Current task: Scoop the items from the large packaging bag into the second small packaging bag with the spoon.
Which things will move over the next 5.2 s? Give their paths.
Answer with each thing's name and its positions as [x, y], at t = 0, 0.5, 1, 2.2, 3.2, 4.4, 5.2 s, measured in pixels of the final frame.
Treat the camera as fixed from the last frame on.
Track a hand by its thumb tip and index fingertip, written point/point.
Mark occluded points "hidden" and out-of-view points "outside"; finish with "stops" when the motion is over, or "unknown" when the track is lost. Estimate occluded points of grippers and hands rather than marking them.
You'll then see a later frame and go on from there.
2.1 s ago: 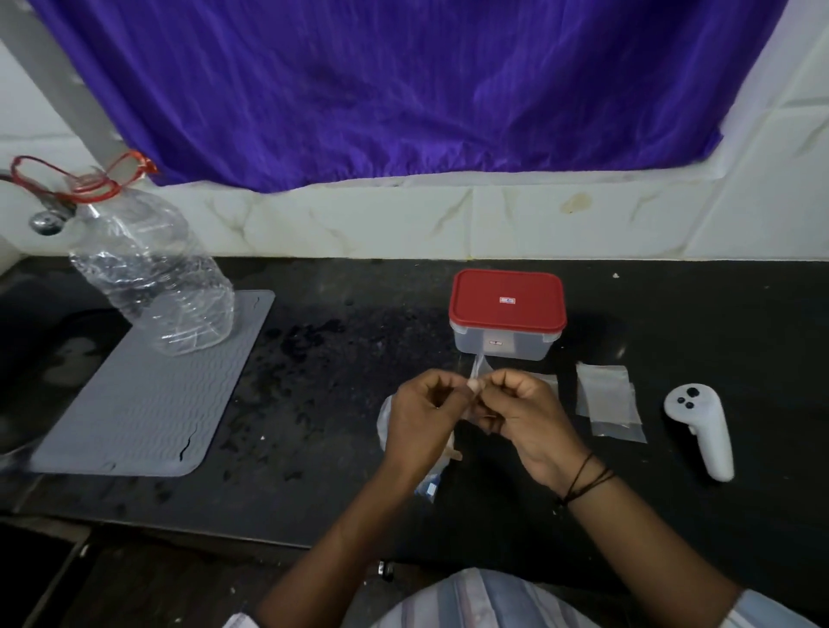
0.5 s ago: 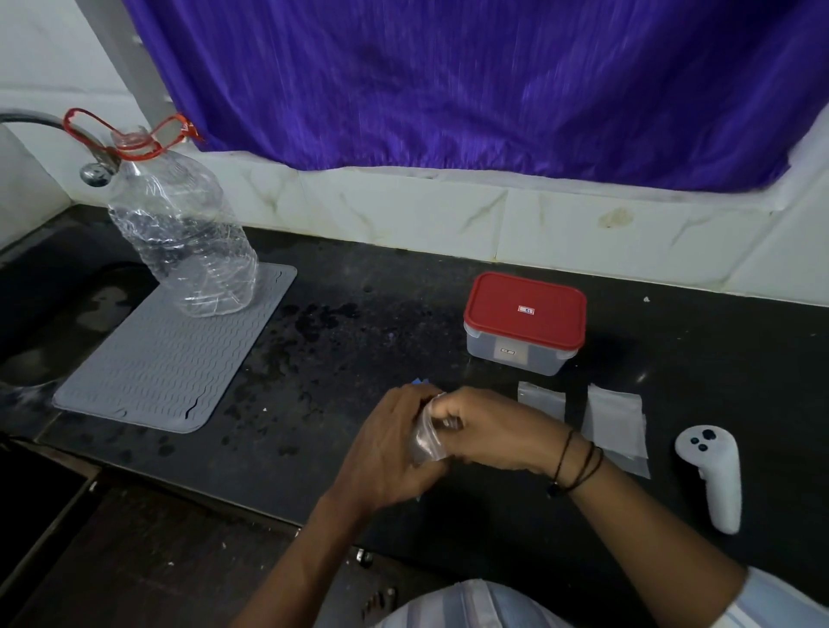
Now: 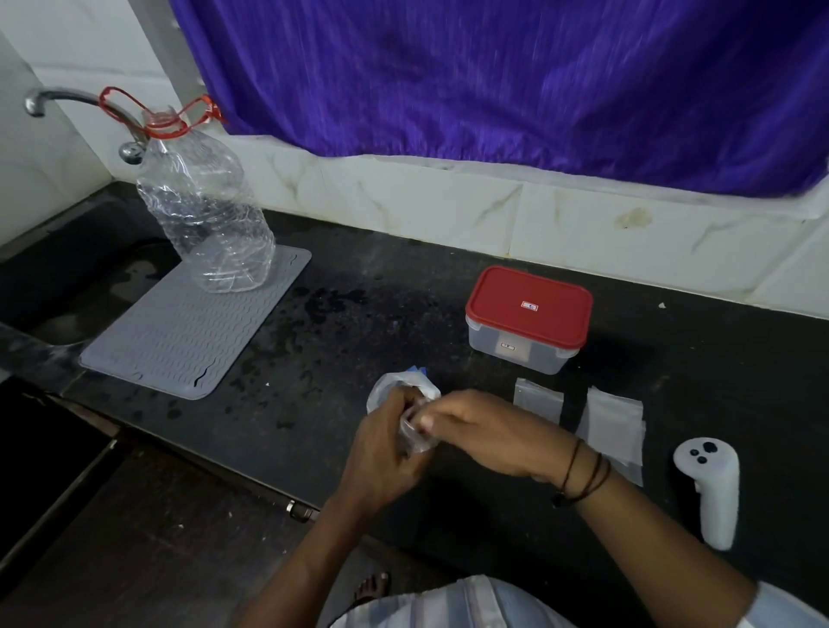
small wooden spoon: hidden [414, 429] [412, 426] [432, 380] [408, 422] [408, 384] [409, 411]
small clear zip bag: [416, 427] [360, 390] [365, 397] [388, 393] [362, 398] [380, 394] [356, 389]
left hand: [440, 428]/[429, 410] [382, 391]/[356, 390] [383, 408]/[365, 395] [399, 394]/[389, 384] [385, 409]/[378, 398] [391, 397]/[381, 384] [379, 401]/[365, 389]
right hand: [420, 415]/[414, 437] [407, 441]/[428, 424] [419, 410]/[419, 414] [481, 377]/[459, 379] [416, 411]/[420, 423] [447, 377]/[431, 378] [423, 407]/[426, 417]

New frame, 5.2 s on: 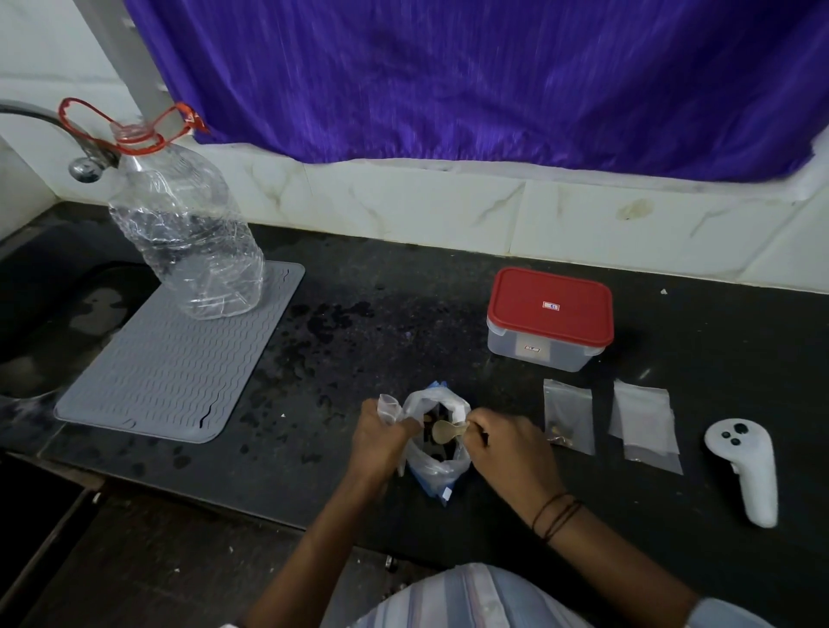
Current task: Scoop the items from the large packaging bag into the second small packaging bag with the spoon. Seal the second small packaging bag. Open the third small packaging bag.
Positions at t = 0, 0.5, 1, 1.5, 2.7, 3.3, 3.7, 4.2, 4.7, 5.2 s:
small wooden spoon: [453, 430] [451, 426] [454, 431] [463, 422] [457, 413] [464, 429] [469, 440] stops
small clear zip bag: [390, 412] [386, 404] [385, 408] [384, 409] [368, 397] [448, 398] [489, 403] [520, 422] [559, 421] [579, 414]
left hand: [417, 422]/[398, 410] [414, 422]/[409, 409] [412, 424]/[400, 405] [412, 419]/[395, 413] [396, 392]/[377, 391] [469, 409]/[438, 376] [463, 389]/[460, 411] [492, 379]/[494, 402] [532, 382]/[520, 402] [546, 379]/[537, 387]
right hand: [468, 424]/[472, 434] [462, 429]/[465, 441] [482, 427]/[469, 433] [500, 423]/[485, 423] [479, 412]/[474, 412] [452, 394]/[450, 393] [516, 375]/[504, 380] [534, 379]/[527, 373] [576, 392]/[577, 385] [596, 395]/[589, 390]

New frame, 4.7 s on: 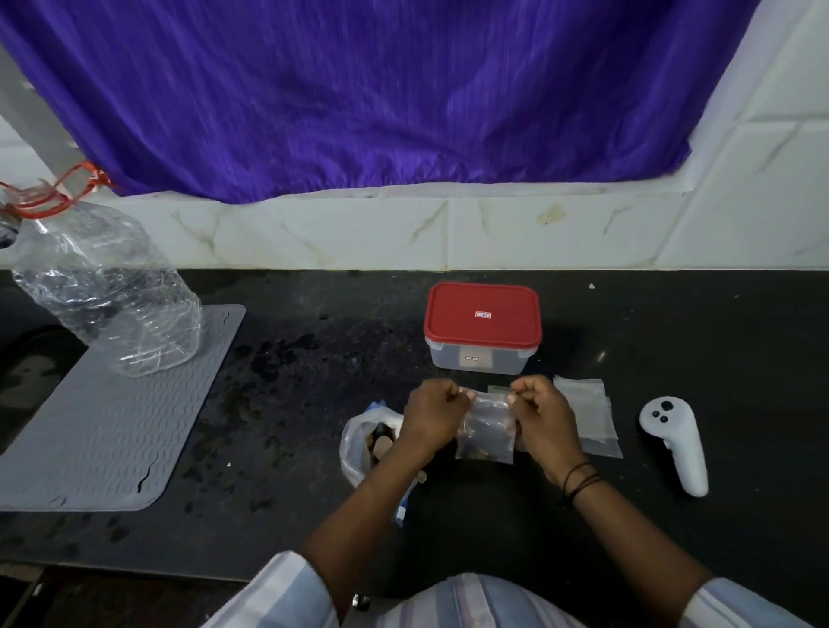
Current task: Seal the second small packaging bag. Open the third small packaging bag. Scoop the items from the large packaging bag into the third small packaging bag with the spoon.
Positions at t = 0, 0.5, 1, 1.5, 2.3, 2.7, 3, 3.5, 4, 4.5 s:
small clear zip bag: [487, 427] [514, 417] [508, 412] stops
small clear zip bag: [587, 409] [587, 409] [582, 409] [591, 396] [504, 419] [445, 420] [432, 415] [399, 420] [321, 410] [339, 423]
left hand: [470, 392]/[460, 414] [488, 386]/[482, 395] [568, 403]/[567, 408] [578, 393]/[574, 380] [507, 408]/[513, 408] [426, 400]/[434, 402] [408, 406]/[413, 412] [426, 439]/[411, 382] [346, 406]/[325, 406] [366, 434]/[348, 423]
right hand: [511, 395]/[510, 388] [536, 394]/[529, 391] [601, 416]/[613, 415] [632, 409]/[628, 415] [509, 406]/[501, 400] [446, 412]/[458, 425] [429, 412]/[421, 414] [385, 431]/[378, 431] [389, 459]/[409, 443] [401, 452]/[398, 450]

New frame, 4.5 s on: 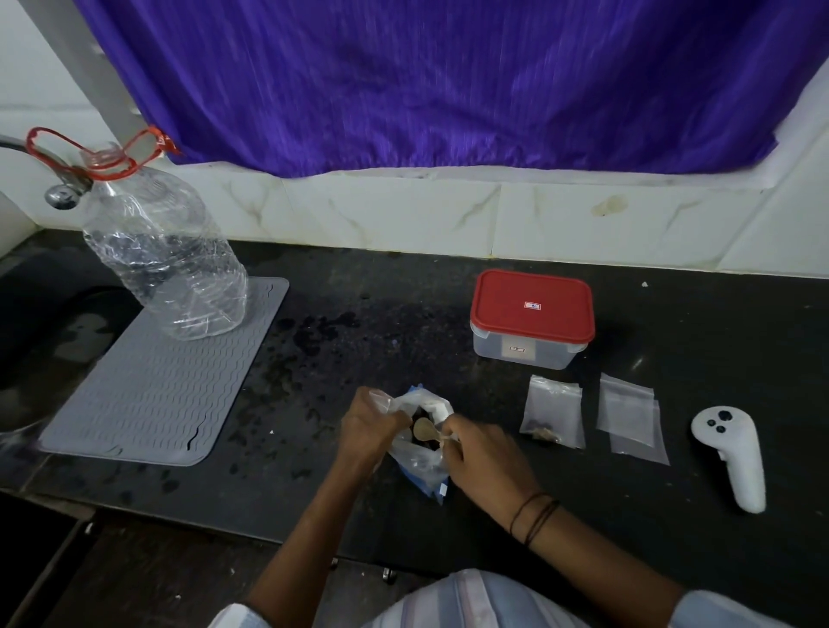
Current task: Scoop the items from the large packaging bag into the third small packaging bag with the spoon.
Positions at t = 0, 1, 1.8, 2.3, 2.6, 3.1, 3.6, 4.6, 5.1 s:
small wooden spoon: [433, 434] [433, 428] [443, 426] [448, 402] [435, 408] [412, 394] [432, 419] [441, 422] [431, 395]
small clear zip bag: [381, 403] [373, 406] [369, 395] [386, 396] [407, 402] [391, 402] [380, 402] [371, 400] [383, 399]
left hand: [410, 416]/[392, 403] [394, 413]/[384, 397] [390, 400]/[371, 387] [405, 399]/[387, 376] [414, 405]/[406, 383] [410, 402]/[394, 382] [404, 409]/[384, 401] [391, 410]/[381, 400] [408, 404]/[384, 373]
right hand: [446, 437]/[442, 434] [451, 430]/[444, 438] [476, 432]/[462, 433] [491, 399]/[474, 403] [455, 399]/[444, 404] [450, 405]/[437, 397] [448, 446]/[445, 441] [472, 418]/[458, 426] [472, 388]/[458, 398]

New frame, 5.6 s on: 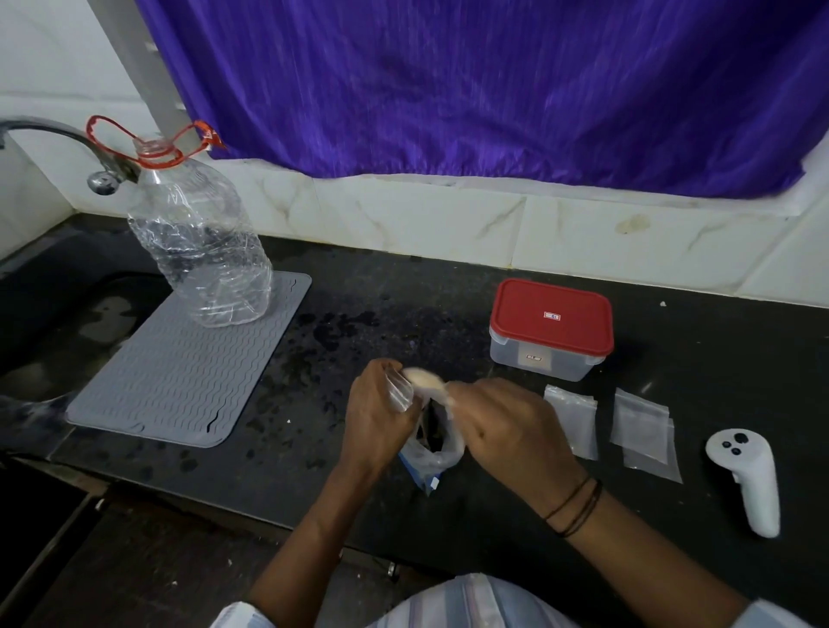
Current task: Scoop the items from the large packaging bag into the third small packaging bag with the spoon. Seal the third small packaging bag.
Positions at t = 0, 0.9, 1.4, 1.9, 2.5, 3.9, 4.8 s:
small wooden spoon: [431, 382] [449, 424] [454, 426] [462, 422] [460, 395] hidden [450, 437]
small clear zip bag: [399, 390] [396, 397] [391, 401] [398, 396] [427, 395] [466, 400] [617, 418]
left hand: [421, 391]/[401, 372] [411, 416]/[405, 401] [411, 420]/[406, 402] [415, 411]/[402, 393] [436, 402]/[422, 376] [482, 410]/[444, 353] [554, 382]/[549, 396]
right hand: [462, 393]/[455, 398] [468, 425]/[459, 439] [475, 425]/[462, 430] [491, 422]/[478, 428] [502, 388]/[488, 396] [473, 403]/[466, 403] [603, 399]/[598, 400]

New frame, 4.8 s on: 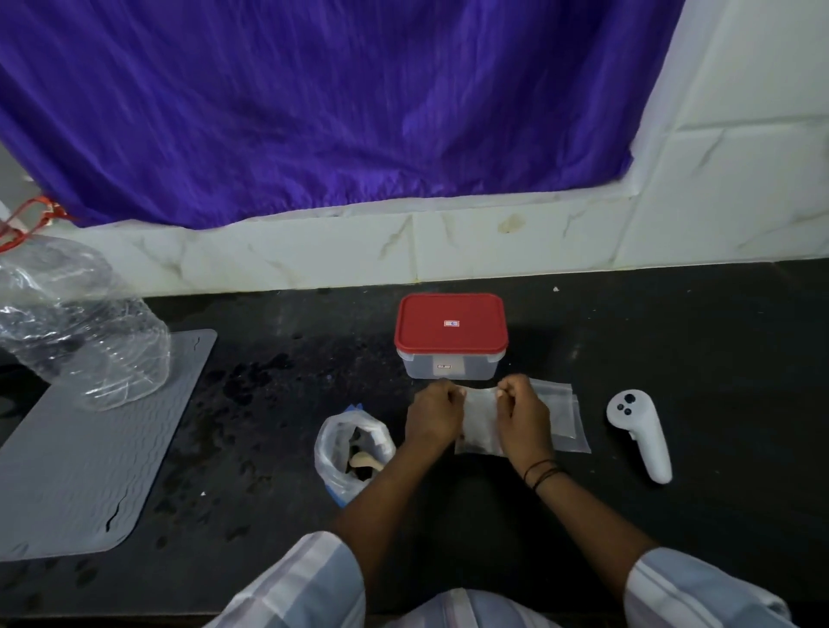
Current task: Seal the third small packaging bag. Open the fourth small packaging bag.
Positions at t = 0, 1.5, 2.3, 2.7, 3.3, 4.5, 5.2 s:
small clear zip bag: [557, 409] [544, 401] [548, 403] [557, 399] [536, 411] [409, 427] [378, 435]
left hand: [458, 388]/[459, 402] [543, 418]/[544, 412] [555, 431]/[548, 425] [543, 436]/[548, 422] [517, 386]/[524, 394] [393, 419]/[391, 438] [403, 457]/[384, 397]
right hand: [504, 394]/[498, 396] [576, 411]/[584, 422] [580, 415]/[582, 410] [593, 409]/[590, 407] [571, 397]/[565, 398] [418, 423]/[420, 418] [365, 417]/[353, 427]

